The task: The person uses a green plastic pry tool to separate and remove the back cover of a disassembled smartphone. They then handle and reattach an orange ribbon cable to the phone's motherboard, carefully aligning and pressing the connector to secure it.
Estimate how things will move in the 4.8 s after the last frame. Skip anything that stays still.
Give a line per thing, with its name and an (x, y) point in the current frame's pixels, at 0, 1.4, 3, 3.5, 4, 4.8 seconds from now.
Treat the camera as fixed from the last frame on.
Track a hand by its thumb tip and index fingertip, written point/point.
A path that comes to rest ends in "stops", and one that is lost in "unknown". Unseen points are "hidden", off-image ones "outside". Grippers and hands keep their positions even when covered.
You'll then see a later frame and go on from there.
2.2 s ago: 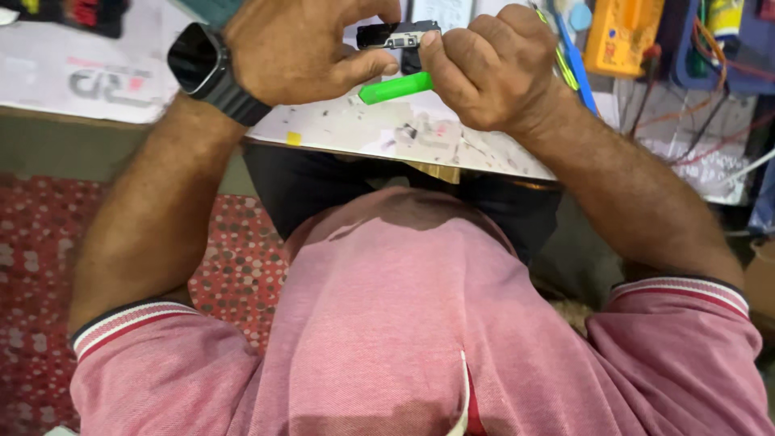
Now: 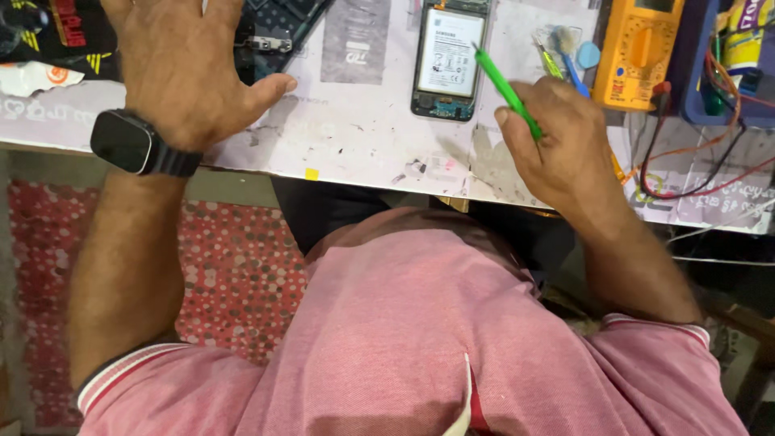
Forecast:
green pry tool: (509, 93) (537, 93) stops
opened smartphone with exposed battery: (451, 55) (436, 70) (442, 61) stops
orange ribbon cable: hidden (540, 128) (521, 99) (529, 98) (538, 97) hidden
blue toothbrush: (572, 68) (569, 109) (546, 84) stops
left hand: (277, 80)/outside (357, 52)/(360, 49) unknown
right hand: (507, 112)/(510, 86) (555, 144)/(565, 134) (523, 131)/(531, 101) (455, 68)/(470, 44) (509, 95)/(521, 82) (517, 93)/(523, 83)

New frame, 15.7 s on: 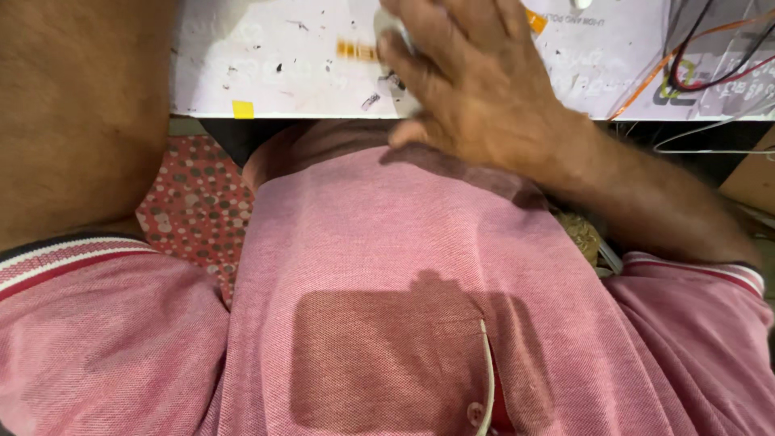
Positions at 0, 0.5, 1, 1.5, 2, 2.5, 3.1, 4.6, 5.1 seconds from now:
orange ribbon cable: (361, 51) outside outside outside outside outside outside outside outside
right hand: (388, 139)/(387, 30) (413, 102)/(411, 79) outside outside outside outside outside outside outside

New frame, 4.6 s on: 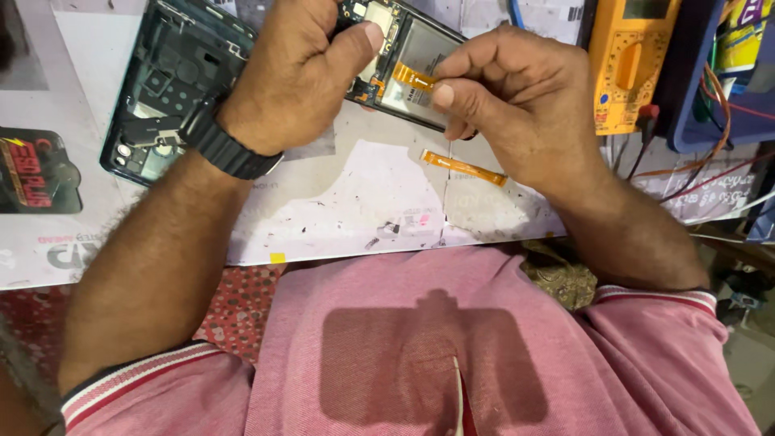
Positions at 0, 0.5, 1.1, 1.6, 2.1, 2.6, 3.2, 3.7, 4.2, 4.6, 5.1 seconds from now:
orange ribbon cable: (415, 79) (408, 69) (405, 70) (404, 74) (402, 77) (402, 77) (401, 80) (397, 77) (392, 73) (395, 75) (400, 74)
left hand: (373, 30)/(382, 29) (366, 33)/(388, 13) (351, 55)/(387, 11) (347, 61)/(382, 23) (349, 61)/(383, 27) (363, 66)/(378, 28) (366, 71)/(379, 30) (368, 67)/(381, 26) (378, 70)/(387, 30) (365, 55)/(383, 28) (355, 56)/(385, 25)
right hand: (441, 88)/(443, 76) (430, 78)/(432, 67) (428, 77)/(425, 65) (428, 83)/(427, 68) (427, 85)/(425, 71) (425, 85)/(424, 71) (424, 88)/(429, 77) (413, 81)/(425, 66) (416, 72)/(416, 59) (415, 77)/(426, 63) (423, 76)/(434, 73)

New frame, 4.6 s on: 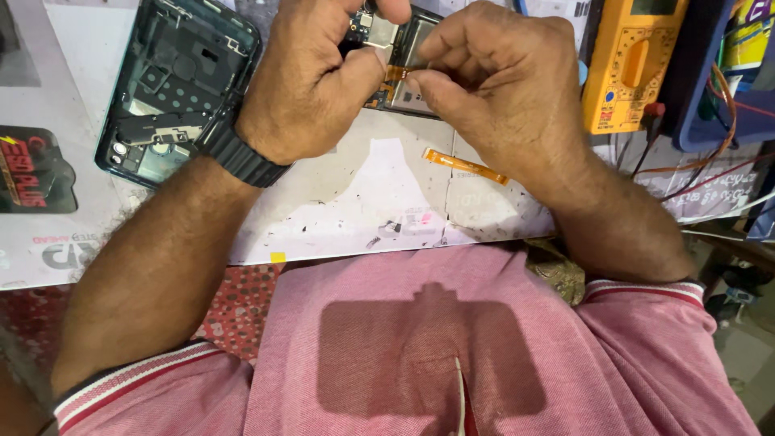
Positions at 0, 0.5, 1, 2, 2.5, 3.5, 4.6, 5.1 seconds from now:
opened smartphone with exposed battery: (404, 58) (404, 60) (406, 61) (413, 56) (414, 53) (420, 71) (411, 74) (412, 74)
orange ribbon cable: (397, 74) (402, 72) (404, 73) (409, 70) (413, 65) (402, 77) (395, 81) (396, 80)
left hand: (365, 52)/(385, 24) (354, 52)/(387, 20) (357, 49)/(389, 24) (376, 57)/(386, 26) (384, 58)/(391, 21) (386, 68)/(394, 35) (369, 57)/(393, 26) (365, 56)/(391, 29)
right hand: (419, 76)/(431, 62) (427, 74)/(439, 70) (422, 73)/(434, 66) (418, 69)/(428, 58) (428, 76)/(435, 54) (415, 83)/(430, 22) (409, 87)/(417, 24) (410, 86)/(414, 17)

